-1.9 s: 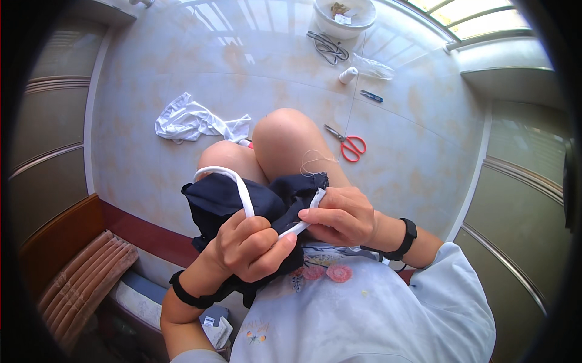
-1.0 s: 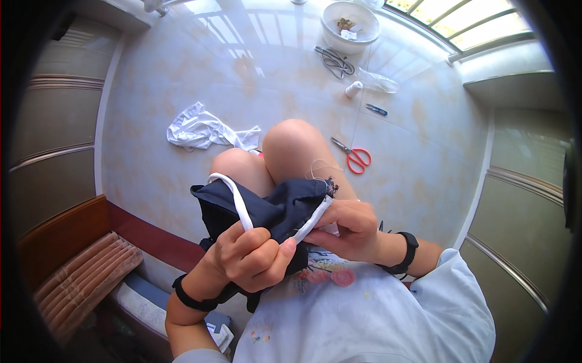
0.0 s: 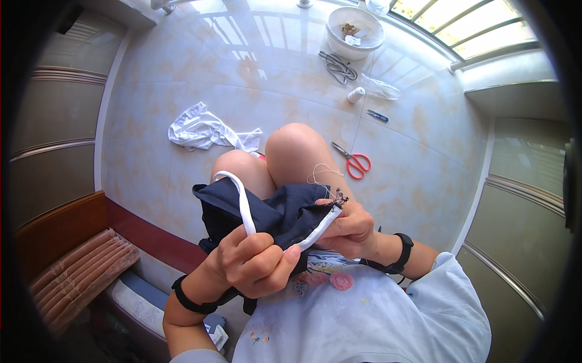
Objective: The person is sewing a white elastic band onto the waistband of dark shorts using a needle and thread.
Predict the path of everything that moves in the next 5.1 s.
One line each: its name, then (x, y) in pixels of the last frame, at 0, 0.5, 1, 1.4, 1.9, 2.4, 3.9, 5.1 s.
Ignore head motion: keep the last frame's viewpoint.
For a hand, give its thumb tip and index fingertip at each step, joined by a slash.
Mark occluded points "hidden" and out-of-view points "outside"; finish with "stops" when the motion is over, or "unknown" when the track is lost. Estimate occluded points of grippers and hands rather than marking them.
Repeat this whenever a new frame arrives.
dark navy shorts: (267, 213) (268, 213) (268, 213) (269, 213) (269, 214) (270, 214) (268, 220) (267, 265)
white elastic band: (246, 214) (247, 214) (248, 213) (249, 213) (249, 213) (251, 212) (246, 220) (279, 208)
needle with white thread: (324, 181) (323, 182) (324, 182) (324, 181) (324, 182) (326, 182) (322, 219) (311, 225)
left hand: (290, 248)/(294, 253) (292, 249)/(296, 253) (294, 248)/(289, 255) (294, 249)/(290, 254) (296, 249)/(290, 255) (295, 250)/(292, 254) (293, 260)/(293, 263) (293, 231)/(298, 229)
right hand: (313, 240)/(306, 239) (314, 240)/(307, 239) (313, 240)/(308, 238) (313, 239)/(309, 237) (313, 237)/(309, 237) (314, 239)/(310, 238) (318, 251)/(313, 249) (316, 224)/(308, 226)

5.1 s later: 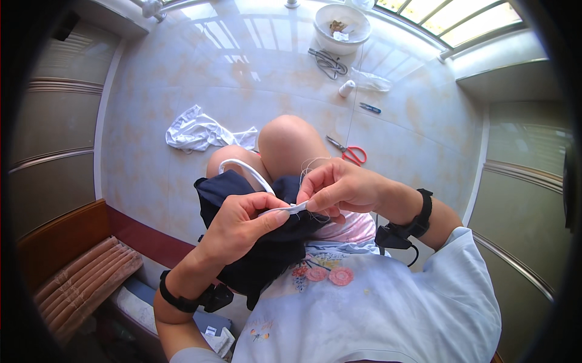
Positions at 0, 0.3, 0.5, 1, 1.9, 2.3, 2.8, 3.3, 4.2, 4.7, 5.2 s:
dark navy shorts: (262, 250) (262, 249) (262, 251) (264, 252) (266, 253) (264, 245) (263, 230) (262, 245) (265, 252) (256, 241) (264, 237)
white elastic band: (271, 191) (272, 191) (272, 191) (273, 192) (275, 192) (274, 189) (273, 185) (273, 191) (256, 174) (258, 170) (263, 165)
needle with white thread: (304, 207) (305, 207) (306, 209) (308, 213) (307, 214) (299, 205) (290, 193) (292, 199) (282, 193) (456, 209) (545, 268)
left hand: (286, 213)/(292, 212) (285, 213)/(292, 213) (286, 215)/(293, 215) (289, 217)/(296, 218) (290, 219)/(296, 217) (280, 208)/(288, 207) (260, 195)/(271, 195) (275, 204)/(283, 204) (281, 190)/(288, 190) (244, 181)/(249, 179) (248, 175)/(252, 175)
right hand: (308, 205)/(301, 208) (310, 205)/(302, 208) (311, 205)/(300, 209) (316, 207)/(304, 212) (314, 206)/(302, 210) (308, 198)/(292, 201) (306, 168)/(290, 152) (302, 192)/(298, 193) (286, 197)/(286, 194) (476, 210)/(455, 213) unknown

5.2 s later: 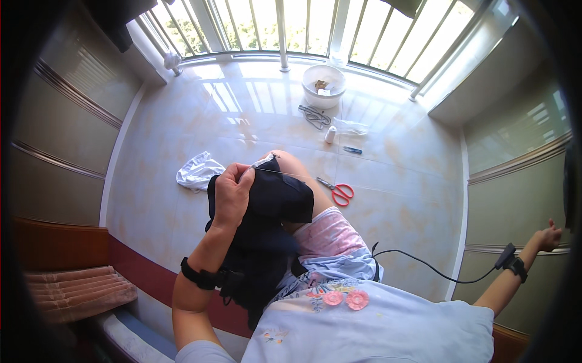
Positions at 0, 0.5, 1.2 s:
dark navy shorts: (260, 222) (275, 234) (272, 203)
white elastic band: (262, 162) (311, 179) (280, 154)
needle with white thread: (551, 227) (466, 181) (292, 153)
left hand: (251, 167)/(254, 170) (295, 190)/(299, 189) (273, 156)/(272, 160)
right hand: (561, 229)/(559, 224) (464, 176)/(465, 179) (289, 148)/(298, 151)

